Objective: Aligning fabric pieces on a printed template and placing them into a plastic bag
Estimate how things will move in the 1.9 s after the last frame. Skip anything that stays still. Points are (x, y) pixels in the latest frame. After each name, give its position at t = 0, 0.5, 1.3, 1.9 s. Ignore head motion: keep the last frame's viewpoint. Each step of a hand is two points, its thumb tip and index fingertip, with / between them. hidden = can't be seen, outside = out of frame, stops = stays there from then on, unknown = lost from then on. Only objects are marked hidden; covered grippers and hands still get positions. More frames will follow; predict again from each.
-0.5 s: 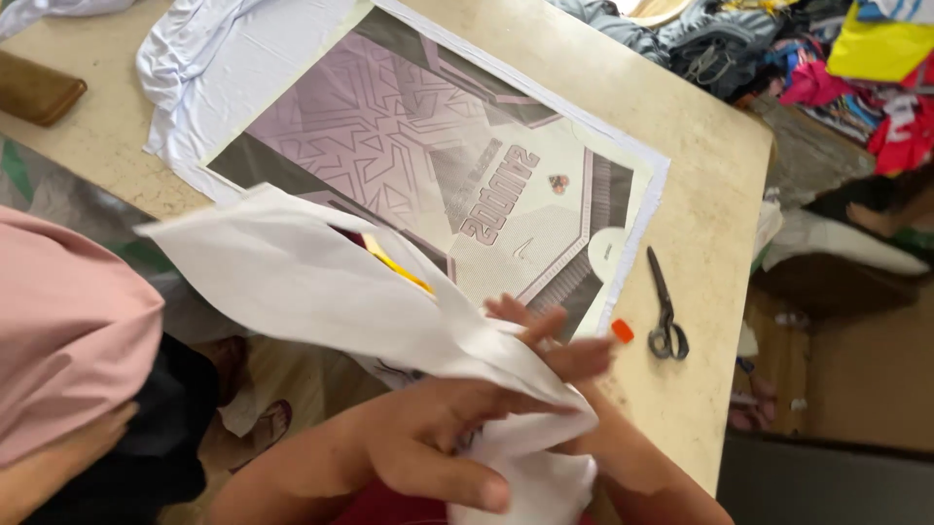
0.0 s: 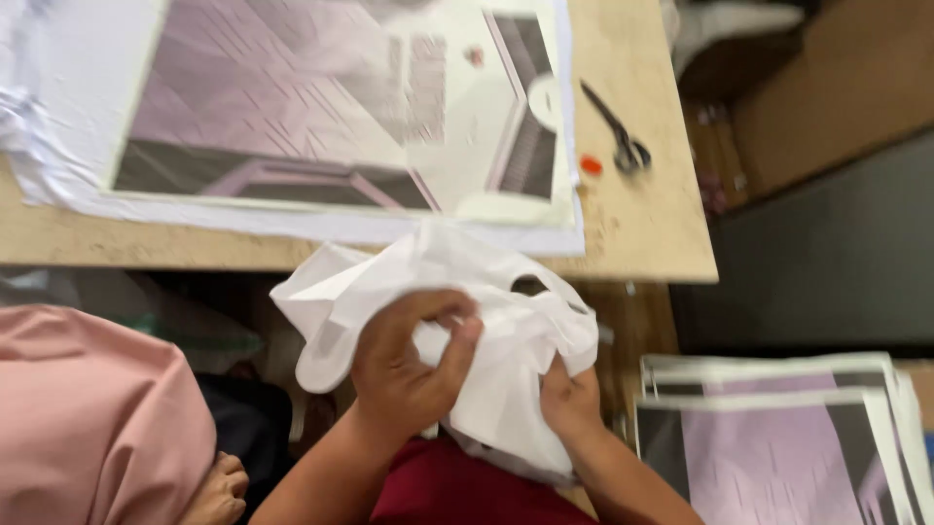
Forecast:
white printed fabric piece: (467, 335) (585, 452) outside outside
left hand: (486, 337)/(472, 296) (620, 483)/(603, 465) (579, 420)/(567, 414) outside
right hand: (519, 366)/(509, 339) outside/(679, 450) outside outside

